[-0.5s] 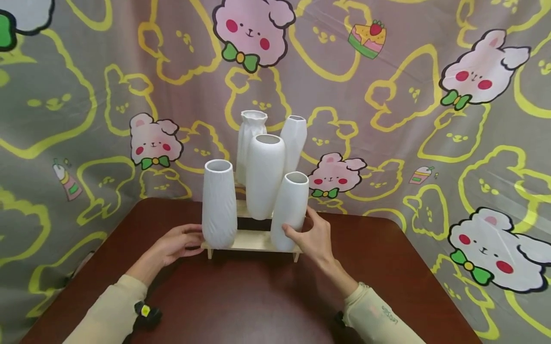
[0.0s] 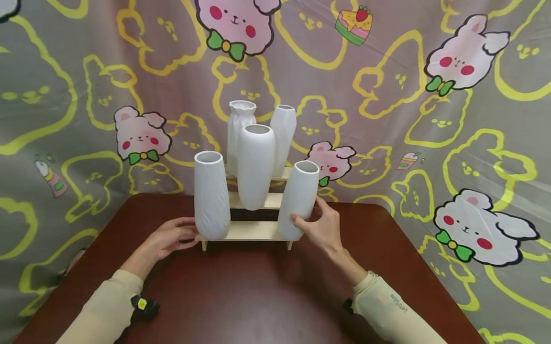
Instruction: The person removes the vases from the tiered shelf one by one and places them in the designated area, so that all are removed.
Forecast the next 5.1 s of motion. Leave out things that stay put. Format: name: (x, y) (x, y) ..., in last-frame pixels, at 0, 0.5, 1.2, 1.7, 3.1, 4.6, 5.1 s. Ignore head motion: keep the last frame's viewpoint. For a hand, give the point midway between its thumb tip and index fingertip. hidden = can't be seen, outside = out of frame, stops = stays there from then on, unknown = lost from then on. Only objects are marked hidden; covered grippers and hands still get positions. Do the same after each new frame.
smooth white tapered vase: (298, 201) (330, 199) (361, 189) (372, 186) (373, 191) stops
right hand: (299, 206) (330, 205) (362, 196) (373, 192) (379, 214) (237, 219) (216, 212)

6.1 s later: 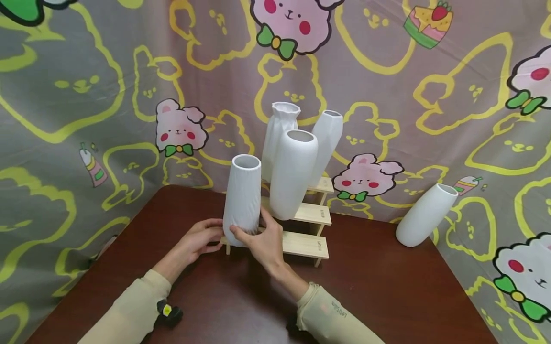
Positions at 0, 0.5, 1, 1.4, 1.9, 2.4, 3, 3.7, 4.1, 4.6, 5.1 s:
white vase with wavy texture: (242, 201) (242, 204) (252, 210) (260, 218) (290, 226) (332, 228) (390, 216) (398, 207) stops
right hand: (239, 216) (238, 221) (249, 227) (257, 236) (287, 243) (326, 246) (379, 234) (388, 219) stops

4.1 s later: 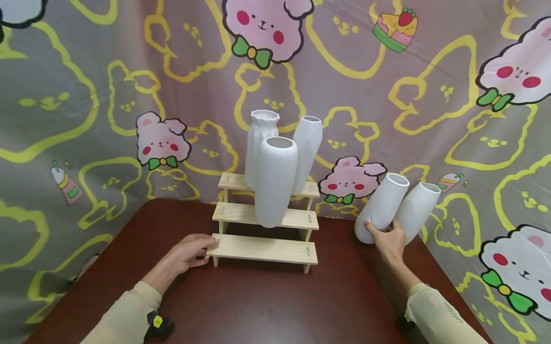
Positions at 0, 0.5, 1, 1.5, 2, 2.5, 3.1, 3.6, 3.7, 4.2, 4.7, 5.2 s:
large rounded white vase: (275, 182) (275, 182) (275, 182) (275, 182) (275, 182) (275, 182) (275, 182) (275, 180) (276, 180) (275, 182) (277, 185) (296, 188)
right hand: (375, 220) (376, 222) (376, 221) (380, 228) (375, 220) (335, 208) (296, 194) (277, 198) (275, 197) (272, 198) (271, 202) (288, 207)

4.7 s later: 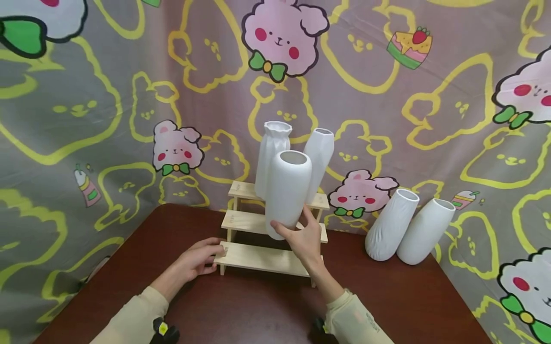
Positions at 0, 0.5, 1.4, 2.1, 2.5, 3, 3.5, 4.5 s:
large rounded white vase: (288, 194) (306, 197) (355, 198) (369, 204) (361, 211) (362, 214) (359, 217) (357, 218)
right hand: (281, 211) (299, 216) (342, 217) (358, 219) (356, 224) (356, 227) (353, 228) (367, 214)

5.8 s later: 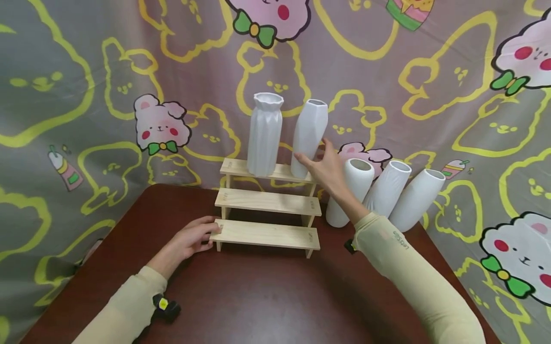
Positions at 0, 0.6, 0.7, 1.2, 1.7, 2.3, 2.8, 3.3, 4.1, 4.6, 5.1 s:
white faceted vase: (308, 140) (308, 140) (308, 139) (312, 142) (329, 146) (366, 168) (395, 198) (406, 212) (409, 218) (411, 219) (412, 224)
right hand: (309, 145) (300, 146) (300, 147) (304, 150) (319, 155) (354, 175) (385, 204) (397, 218) (400, 224) (402, 225) (416, 229)

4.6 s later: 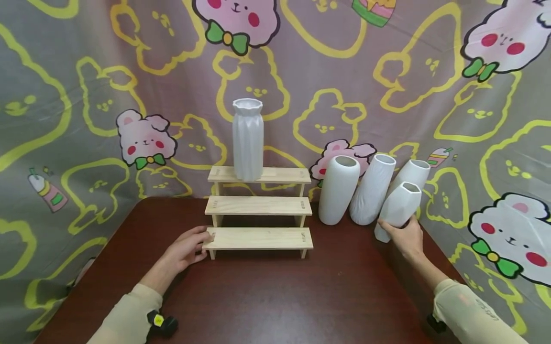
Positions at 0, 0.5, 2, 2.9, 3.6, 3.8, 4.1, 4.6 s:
white ribbed vase with ruffled rim: (248, 140) (248, 140) (248, 140) (248, 143) (250, 143) (253, 144) (268, 147) (311, 166)
right hand: (391, 217) (404, 220) (280, 167) (248, 155) (245, 156) (249, 157) (263, 161) (307, 184)

